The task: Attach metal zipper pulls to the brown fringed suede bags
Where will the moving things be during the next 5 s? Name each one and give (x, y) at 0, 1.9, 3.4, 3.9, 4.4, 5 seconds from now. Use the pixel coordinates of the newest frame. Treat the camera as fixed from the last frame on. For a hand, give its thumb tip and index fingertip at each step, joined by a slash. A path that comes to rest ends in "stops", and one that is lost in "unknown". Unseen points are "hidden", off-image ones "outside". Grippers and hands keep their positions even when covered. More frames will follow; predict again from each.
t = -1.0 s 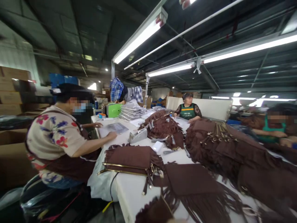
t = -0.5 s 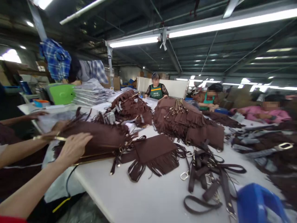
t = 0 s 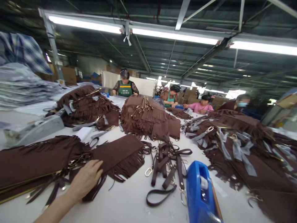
brown fringed suede bag: (115, 155) (93, 198) (85, 210) (87, 210) stops
left hand: (103, 168)/(103, 162) (100, 214)/(118, 203) outside outside outside outside

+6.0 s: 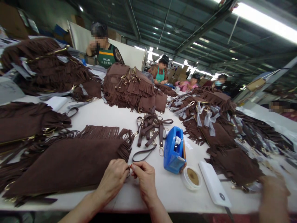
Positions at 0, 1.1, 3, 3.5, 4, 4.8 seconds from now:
brown fringed suede bag: (70, 165) (62, 166) hidden hidden (88, 148) (68, 161)
left hand: (128, 169)/(127, 176) (127, 159)/(125, 165) unknown
right hand: (133, 167)/(131, 167) (128, 150)/(126, 153) (238, 156)/(237, 159) unknown

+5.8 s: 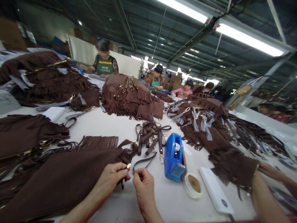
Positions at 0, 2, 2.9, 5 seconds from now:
brown fringed suede bag: (63, 180) hidden (85, 161) (83, 161)
brown strap pull with metal clasp: (144, 162) (144, 162) (148, 190) hidden
right hand: (135, 175)/(134, 177) (125, 183)/(123, 180) (148, 198)/(147, 178) unknown

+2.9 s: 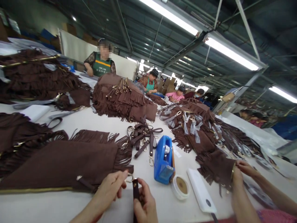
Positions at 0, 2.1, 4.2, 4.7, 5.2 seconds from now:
brown fringed suede bag: (67, 164) (66, 164) hidden outside hidden
brown strap pull with metal clasp: (135, 193) hidden hidden (53, 132) (53, 132)
left hand: (127, 173)/(126, 183) (109, 173)/(112, 177) unknown

